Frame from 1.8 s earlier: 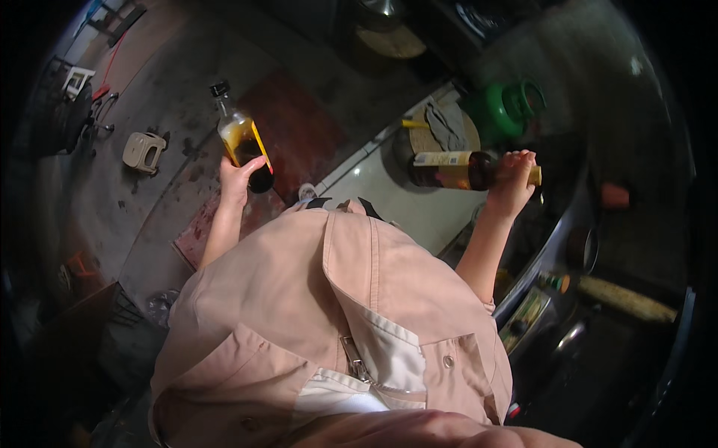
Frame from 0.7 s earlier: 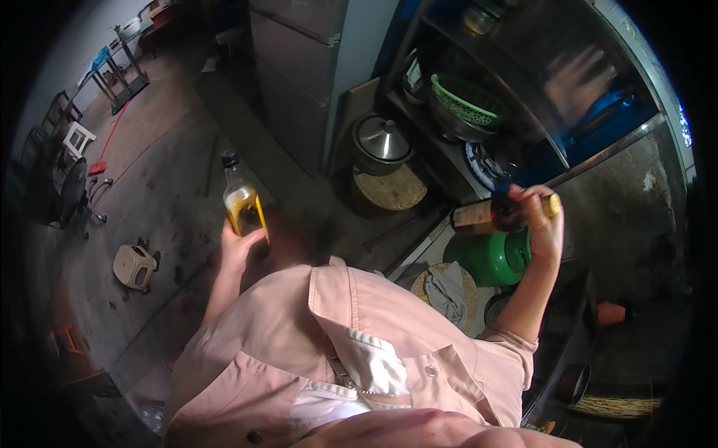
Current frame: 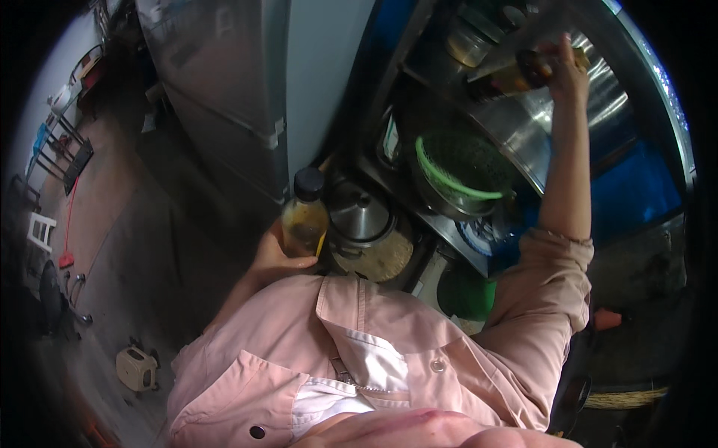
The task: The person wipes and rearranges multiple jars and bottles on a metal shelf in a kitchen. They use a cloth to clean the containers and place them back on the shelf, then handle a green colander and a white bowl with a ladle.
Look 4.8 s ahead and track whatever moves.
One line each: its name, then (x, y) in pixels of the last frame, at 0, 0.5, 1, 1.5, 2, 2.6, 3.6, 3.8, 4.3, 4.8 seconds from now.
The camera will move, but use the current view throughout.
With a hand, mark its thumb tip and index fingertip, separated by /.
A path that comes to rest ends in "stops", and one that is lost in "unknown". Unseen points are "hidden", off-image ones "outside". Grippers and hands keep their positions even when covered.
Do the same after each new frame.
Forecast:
dark sauce bottle with gold cap: (522, 74) (450, 16) (457, 22) (457, 22) hidden hidden hidden hidden hidden hidden
yellow-label bottle with black cap: (305, 221) (292, 197) (304, 177) (369, 92) (449, 32) (432, 40) stops
left hand: (313, 261)/(306, 216) (303, 196)/(300, 160) (324, 175)/(322, 141) (425, 117)/(418, 78) (486, 63)/(463, 29) (466, 63)/(457, 31) (468, 86)/(468, 74) (465, 149)/(468, 138) (445, 381)/(459, 375) outside
right hand: (562, 39)/(552, 45) outside (444, 35)/(455, 35) (478, 80)/(488, 69) (526, 130)/(532, 133) (525, 125)/(528, 129) (505, 196)/(514, 196) (485, 337)/(493, 333) outside outside

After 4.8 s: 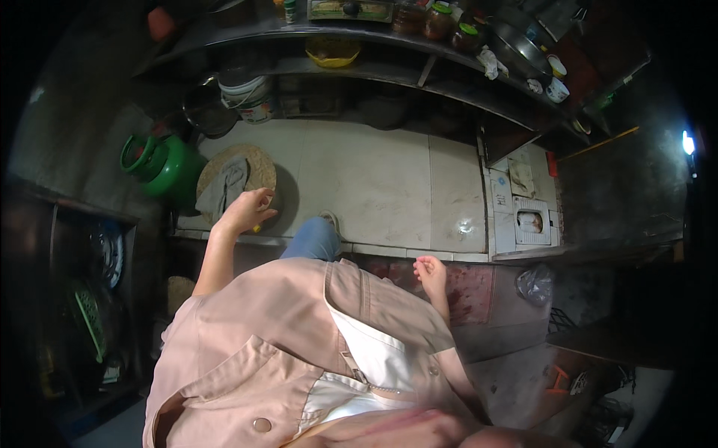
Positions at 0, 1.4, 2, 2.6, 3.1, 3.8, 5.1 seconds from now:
plastic oil jug with red cap: (409, 16) outside (419, 1) (401, 32) (369, 38) (371, 31) (304, 31)
white cleaning cloth: (491, 63) (491, 63) (491, 63) (491, 63) (486, 58) outside (335, 53)
left hand: (273, 214)/(272, 195) (294, 100)/(285, 96) (383, 9)/outside (404, 8)/(403, 4) (373, 17)/(371, 14) outside (316, 9)/(304, 11)
right hand: (417, 261)/(417, 259) outside outside (459, 9)/outside (480, 51)/(484, 47) outside (334, 39)/(329, 49)

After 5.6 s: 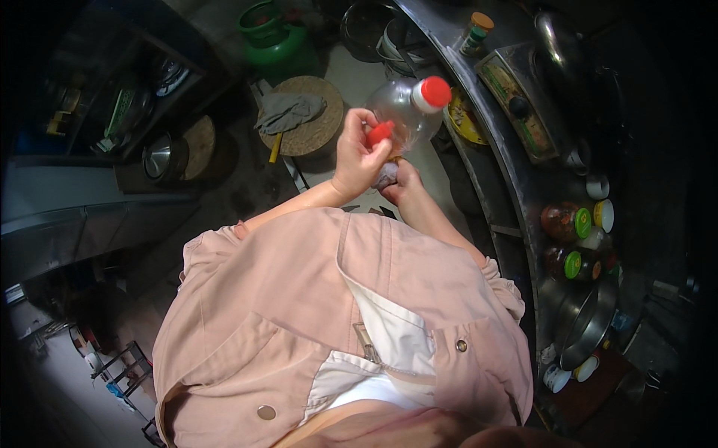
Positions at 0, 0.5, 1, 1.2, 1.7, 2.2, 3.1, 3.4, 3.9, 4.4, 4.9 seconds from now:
plastic oil jug with red cap: (404, 114) (373, 153) (221, 157) (150, 141) (101, 160) (73, 164) (71, 84) (62, 88) (69, 82) (71, 83) hidden
white cleaning cloth: (387, 175) (433, 157) (321, 158) (311, 127) (299, 109) (330, 119) (248, 131) hidden hidden hidden (233, 137)
left hand: (384, 138)/(372, 122) (367, 170)/(348, 142) (197, 153)/(193, 153) (141, 141)/(142, 146) (95, 160)/(96, 166) (57, 174)/(57, 174) unknown
right hand: (395, 151)/(379, 147) (450, 131)/(426, 126) (327, 134)/(326, 149) (326, 99)/(317, 114) (320, 88)/(310, 102) (351, 100)/(338, 113) (253, 112)/(250, 122) (243, 106)/(242, 117) (236, 105)/(236, 115) (242, 109)/(242, 119) (242, 122)/(244, 129)

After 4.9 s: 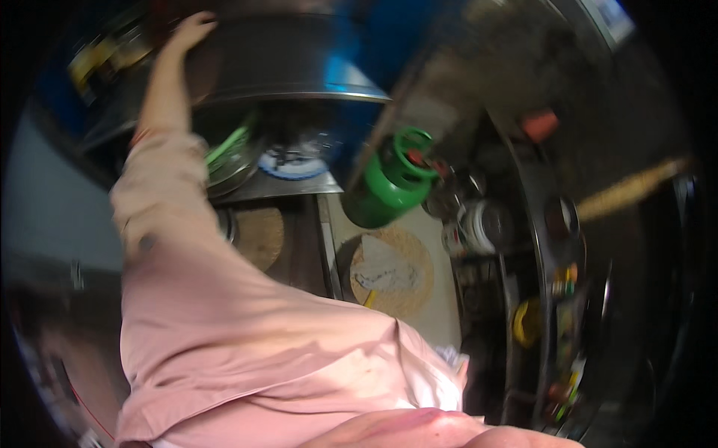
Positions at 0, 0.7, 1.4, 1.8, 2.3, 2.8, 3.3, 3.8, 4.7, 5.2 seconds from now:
white cleaning cloth: (451, 358) (463, 375) (504, 421) (521, 422) (534, 425) (571, 417) (564, 409) (556, 398) (558, 381) (567, 395)
large green-lidded jar of orange pickles: (566, 388) (566, 388) (566, 388) (566, 388) (568, 384) (568, 383) (572, 391) (566, 386) (548, 386) (547, 395)
left hand: (214, 23)/(212, 13) (443, 245)/(453, 232) (539, 369)/(543, 365) (553, 386)/(562, 374) (572, 395)/(585, 374) (575, 397)/(583, 379) (578, 410)/(589, 389) (573, 404)/(587, 384) (557, 403)/(564, 382) (555, 410)/(561, 393)
right hand: (465, 348)/(451, 347) (482, 371)/(471, 368) (513, 422)/(510, 419) (527, 428)/(525, 422) (540, 431)/(539, 426) (571, 419)/(574, 414) (575, 399)/(570, 394) (565, 392)/(561, 390) (557, 384)/(559, 381) (569, 406)/(575, 405)

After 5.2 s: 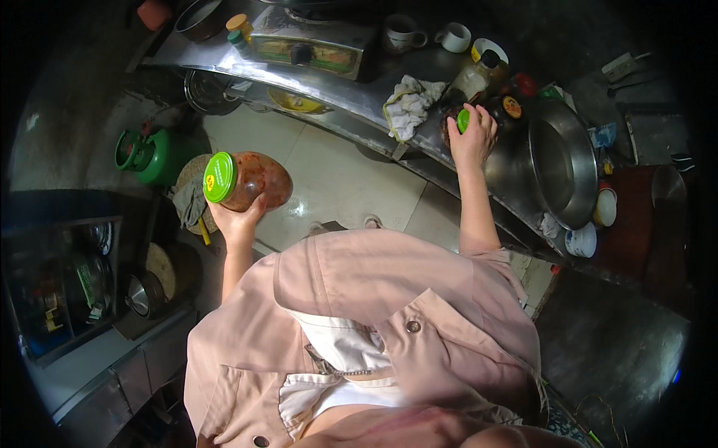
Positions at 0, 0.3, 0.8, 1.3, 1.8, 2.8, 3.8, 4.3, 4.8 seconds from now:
large green-lidded jar of orange pickles: (248, 183) (256, 182) (252, 189) (247, 204) (236, 256) (176, 402) (73, 374) (43, 334) (40, 322)
small green-lidded jar of dark chili sauce: (459, 127) (465, 129) (458, 137) (393, 101) (397, 111) (172, 257) (92, 292) (99, 293) (90, 304)
left hand: (264, 197)/(222, 172) (273, 197)/(230, 173) (269, 203)/(225, 183) (269, 219)/(223, 203) (253, 263)/(209, 262) (177, 401)/(170, 409) (73, 372)/(68, 374) (40, 328)/(37, 336) (38, 315)/(37, 328)
right hand: (453, 119)/(468, 106) (454, 124)/(484, 108) (446, 131)/(473, 114) (380, 106)/(398, 80) (375, 113)/(398, 87) (153, 273)/(146, 252) (87, 296)/(80, 288) (93, 296)/(87, 286) (86, 306)/(80, 296)

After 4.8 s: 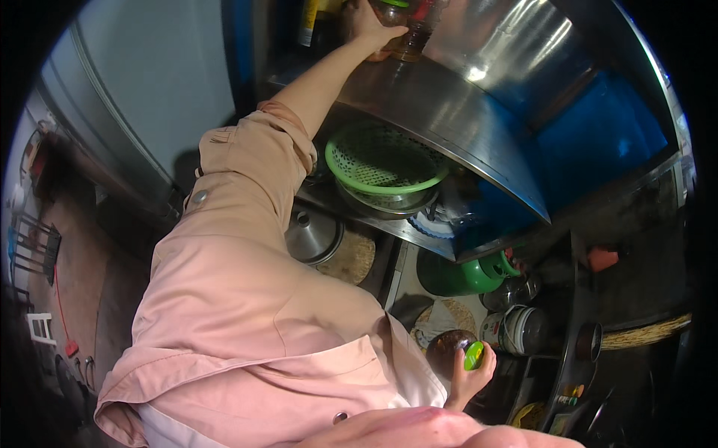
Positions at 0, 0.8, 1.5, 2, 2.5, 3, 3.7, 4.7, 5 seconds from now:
large green-lidded jar of orange pickles: (384, 25) (333, 14) stops
small green-lidded jar of dark chili sauce: (455, 355) (377, 67) (296, 47) (399, 55) (410, 49) (429, 44) (412, 34) hidden hidden
left hand: (400, 26)/outside (267, 213)/(265, 204) (241, 220)/(241, 212) (333, 120)/(324, 72) (341, 124)/(327, 68) (339, 124)/(325, 67) (338, 118)/(327, 67) (401, 412)/(418, 401) outside
right hand: (460, 351)/(483, 344) (392, 41)/(425, 23) (283, 27)/(311, 9) (393, 35)/(424, 27) (407, 49)/(449, 27) (436, 55)/(468, 40) (435, 118)/(448, 100) outside outside

